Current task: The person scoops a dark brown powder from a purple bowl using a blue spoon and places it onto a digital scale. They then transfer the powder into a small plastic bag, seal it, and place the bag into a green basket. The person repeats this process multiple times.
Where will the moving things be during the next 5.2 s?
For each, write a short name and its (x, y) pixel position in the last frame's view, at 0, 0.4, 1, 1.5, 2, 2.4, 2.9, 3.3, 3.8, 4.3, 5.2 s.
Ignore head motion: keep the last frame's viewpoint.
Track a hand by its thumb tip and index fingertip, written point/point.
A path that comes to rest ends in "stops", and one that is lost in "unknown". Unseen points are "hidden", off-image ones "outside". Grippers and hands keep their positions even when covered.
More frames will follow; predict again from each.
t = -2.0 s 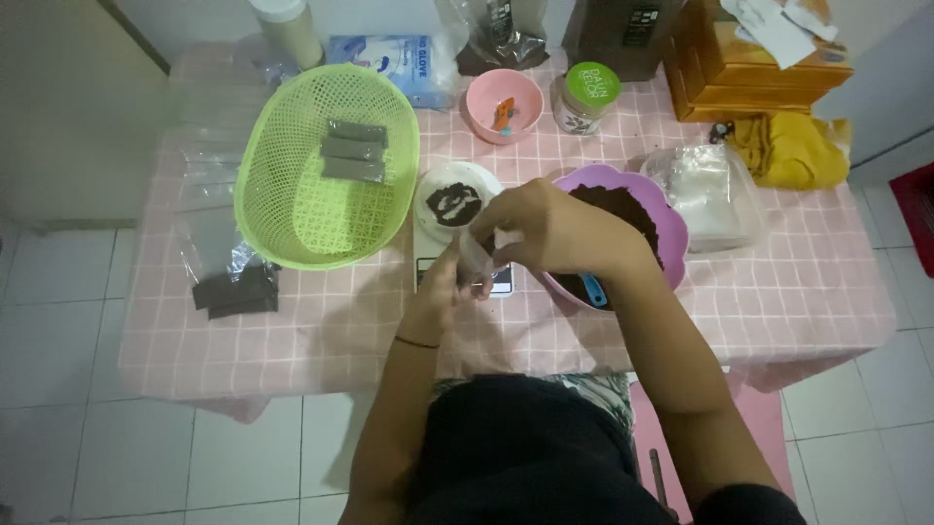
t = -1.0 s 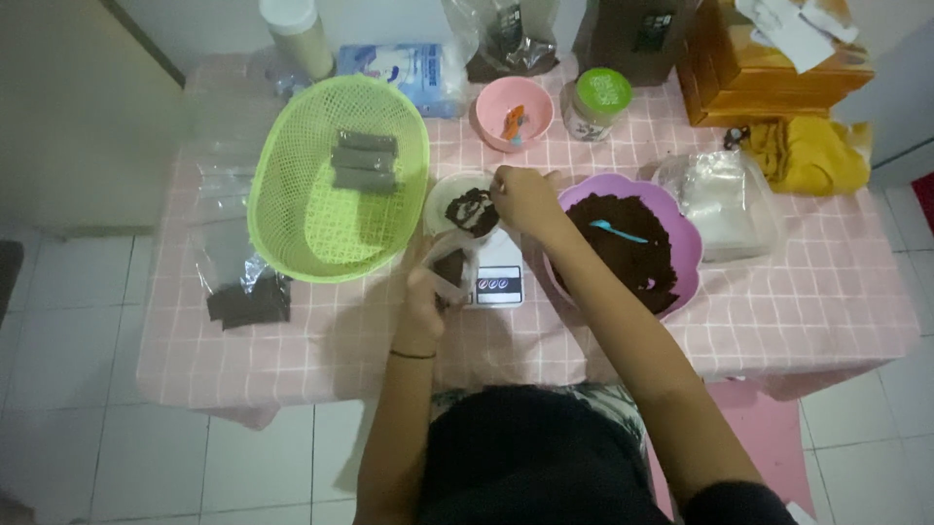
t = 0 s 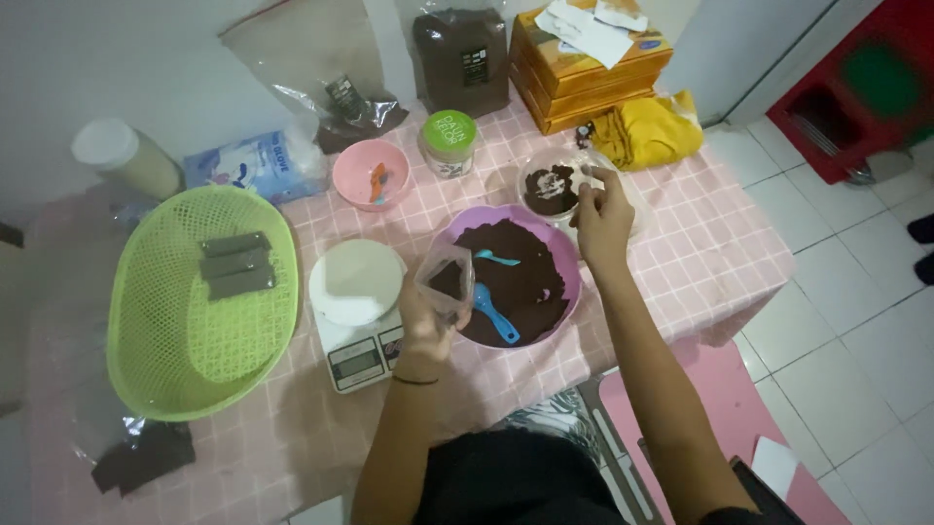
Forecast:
small clear zip bag with brown powder: (445, 280) (450, 285) (452, 287) (473, 279) (507, 269) (509, 270) (508, 270) (506, 276) (501, 281) (447, 283) (337, 302)
small clear plastic bowl: (552, 187) (551, 181) (548, 174) (540, 186) (523, 190) (524, 203) (527, 212) (522, 217) (517, 226) (447, 231) (359, 273)
left hand: (416, 241)/(460, 262) (469, 308)/(470, 268) (466, 320)/(470, 272) (483, 287)/(479, 267) (487, 255)/(500, 273) (500, 249)/(505, 276) (491, 255)/(520, 267) (488, 255)/(518, 270) (481, 256)/(514, 267) (436, 270)/(456, 287) (291, 283)/(320, 290)
right hand: (585, 187)/(584, 170) (588, 182)/(588, 165) (582, 178)/(582, 155) (569, 181)/(570, 166) (563, 180)/(560, 154) (568, 192)/(570, 166) (567, 205)/(573, 187) (566, 207)/(572, 193) (559, 215)/(563, 206) (497, 217)/(496, 206) (378, 253)/(389, 229)

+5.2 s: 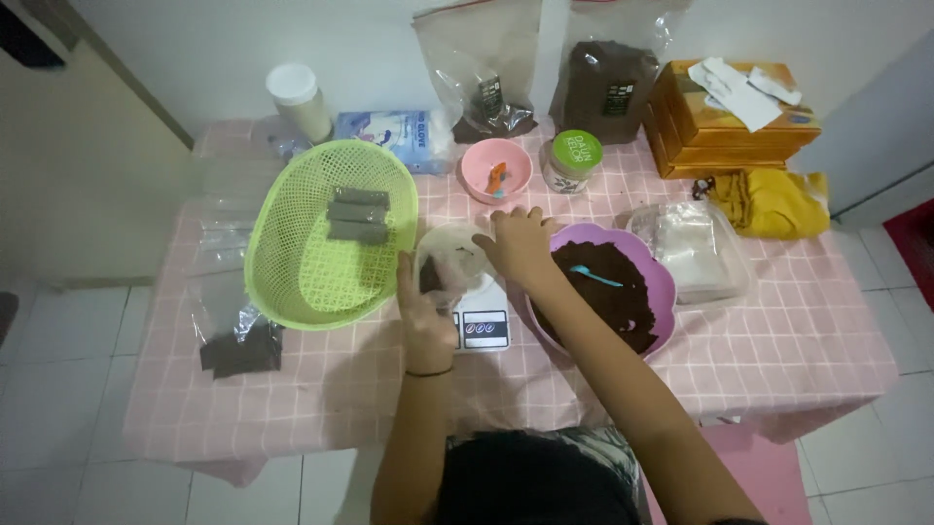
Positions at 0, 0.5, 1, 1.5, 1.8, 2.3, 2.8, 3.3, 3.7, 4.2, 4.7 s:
small clear zip bag with brown powder: (445, 271) (492, 248) (525, 268) (528, 292) (538, 296) (556, 235) (548, 237) (559, 257) (544, 268) (557, 272) (563, 284)
left hand: (413, 243)/(433, 257) (500, 246)/(466, 224) (508, 254)/(502, 257) (526, 290)/(524, 288) (520, 285)/(521, 278) (578, 261)/(549, 223) (528, 240)/(519, 239) (535, 257)/(527, 255) (507, 251)/(508, 269) (516, 256)/(515, 266) (535, 246)/(552, 257)
right hand: (481, 242)/(496, 224) (537, 266)/(518, 253) (550, 278)/(541, 270) (532, 302)/(534, 282) (560, 293)/(551, 286) (586, 203)/(594, 181) (617, 195)/(619, 179) (610, 200)/(593, 213) (589, 243)/(602, 207) (610, 247)/(614, 222) (621, 256)/(634, 216)

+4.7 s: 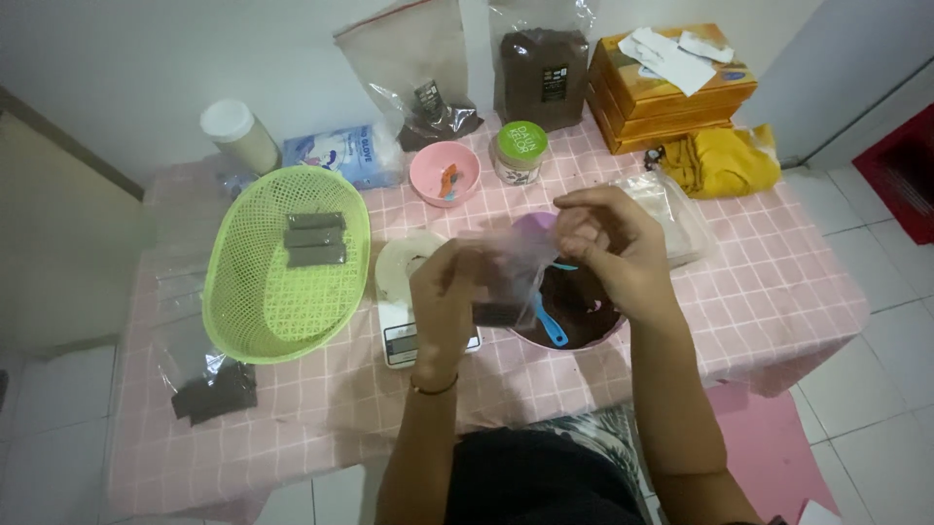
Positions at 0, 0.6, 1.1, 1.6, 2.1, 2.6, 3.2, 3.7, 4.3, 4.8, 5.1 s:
small clear zip bag with brown powder: (506, 277) (526, 274) (526, 276) (542, 278) (549, 288) (541, 292) (535, 239) (517, 258) (547, 287) (529, 264) (532, 269)
left hand: (471, 244)/(492, 252) (494, 246)/(499, 243) (498, 243)/(491, 240) (517, 252)/(513, 249) (527, 264)/(534, 260) (533, 270)/(531, 271) (548, 264)/(530, 256) (475, 262)/(498, 284) (553, 319)/(529, 283) (516, 270)/(471, 225) (531, 255)/(528, 243)
right hand: (558, 241)/(564, 198) (575, 247)/(592, 219) (561, 255)/(571, 214) (565, 257)/(572, 217) (568, 263)/(576, 227) (556, 278)/(562, 242) (573, 251)/(564, 253) (564, 258)/(553, 269) (562, 258)/(561, 263) (545, 271)/(564, 206) (527, 276)/(531, 239)

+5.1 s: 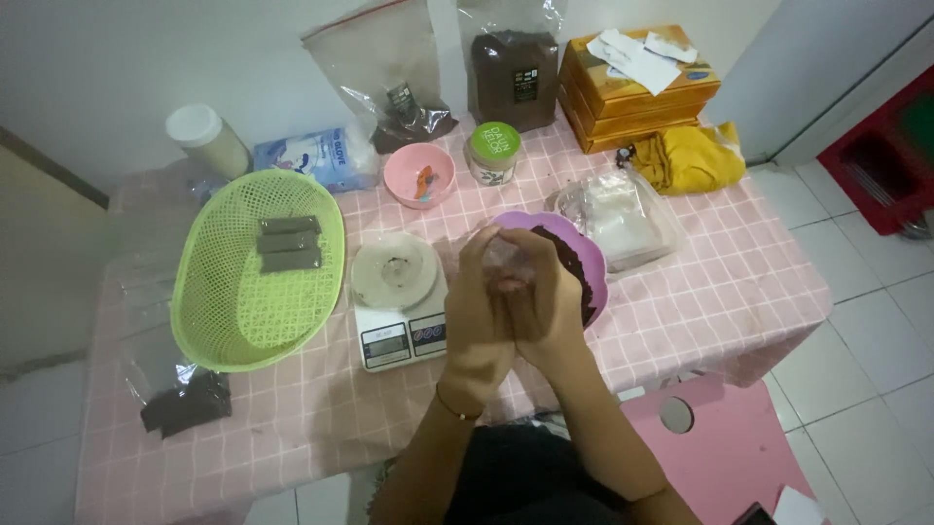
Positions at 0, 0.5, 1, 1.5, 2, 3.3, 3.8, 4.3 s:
small clear zip bag with brown powder: (508, 267) (501, 285) (492, 292) (519, 269) (508, 247) (537, 290) (534, 294) (531, 295)
left hand: (507, 254)/(505, 242) (503, 280)/(511, 268) (457, 255)/(416, 217) (509, 284)/(501, 260) (509, 283)/(481, 260) (505, 300)/(509, 255) (538, 317)/(528, 254) (500, 284)/(500, 260)
right hand: (502, 273)/(506, 238) (498, 270)/(492, 272) (521, 252)/(540, 209) (536, 231)/(568, 182) (559, 224)/(584, 207) (546, 249)/(573, 227) (548, 261)/(580, 246) (545, 258)/(574, 240)

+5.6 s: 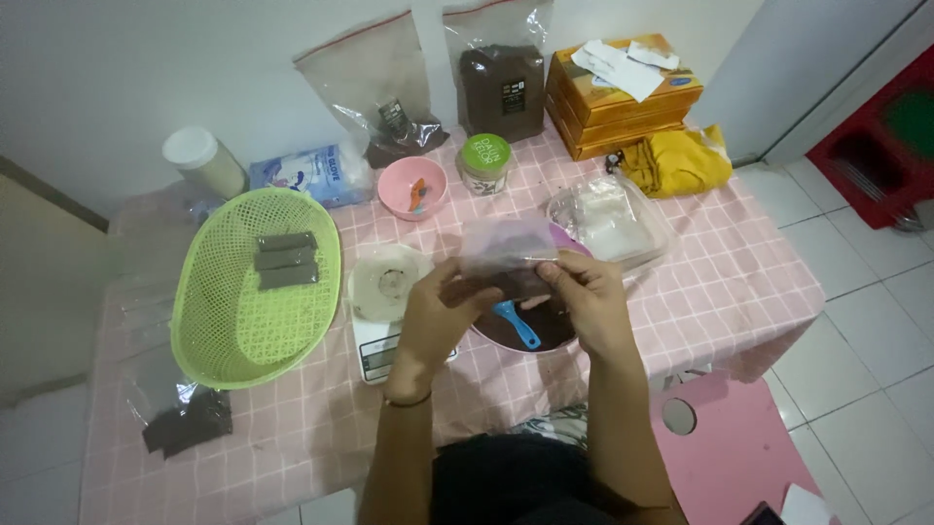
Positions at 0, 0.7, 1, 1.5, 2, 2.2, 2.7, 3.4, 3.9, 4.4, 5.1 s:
small clear zip bag with brown powder: (509, 260) (509, 266) (501, 270) (505, 271) (507, 270) (512, 267) (516, 264) (506, 267) (513, 287) (503, 285) (505, 276)
left hand: (508, 293)/(491, 265) (513, 286)/(507, 280) (482, 291)/(493, 275) (514, 289)/(510, 269) (516, 338)/(494, 259) (522, 315)/(502, 270) (511, 291)/(503, 294) (526, 294)/(481, 268) (489, 297)/(478, 262) (467, 295)/(482, 263) (512, 289)/(502, 271)
right hand: (535, 266)/(525, 269) (529, 280)/(531, 275) (519, 279)/(519, 272) (521, 299)/(530, 276) (529, 317)/(542, 258) (537, 306)/(551, 263) (540, 286)/(545, 281) (513, 278)/(519, 277) (531, 276)/(515, 290) (534, 280)/(523, 316) (511, 285)/(512, 307)

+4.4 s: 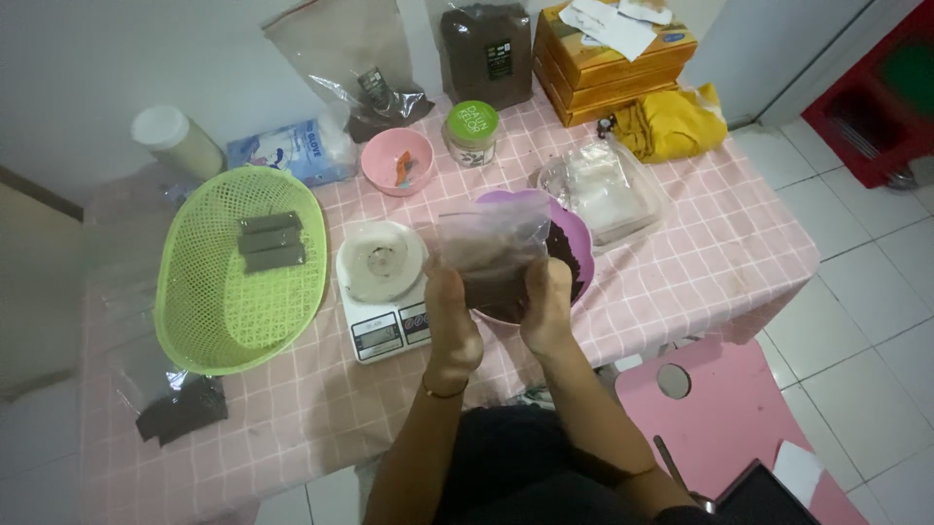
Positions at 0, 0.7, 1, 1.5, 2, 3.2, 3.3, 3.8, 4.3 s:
left hand: (457, 269)/(472, 235) (502, 260)/(492, 242) (486, 268)/(492, 228) (484, 262)/(486, 247) (526, 275)/(509, 253) (513, 287)/(507, 265) (509, 286)/(500, 263) (500, 275)/(497, 260) (497, 260)/(495, 254)
right hand: (525, 250)/(515, 288) (502, 257)/(504, 279) (501, 255)/(507, 293) (543, 238)/(535, 266) (542, 218)/(531, 234) (515, 273)/(525, 268) (518, 272)/(527, 267) (521, 270)/(519, 257) (524, 264)/(529, 255)

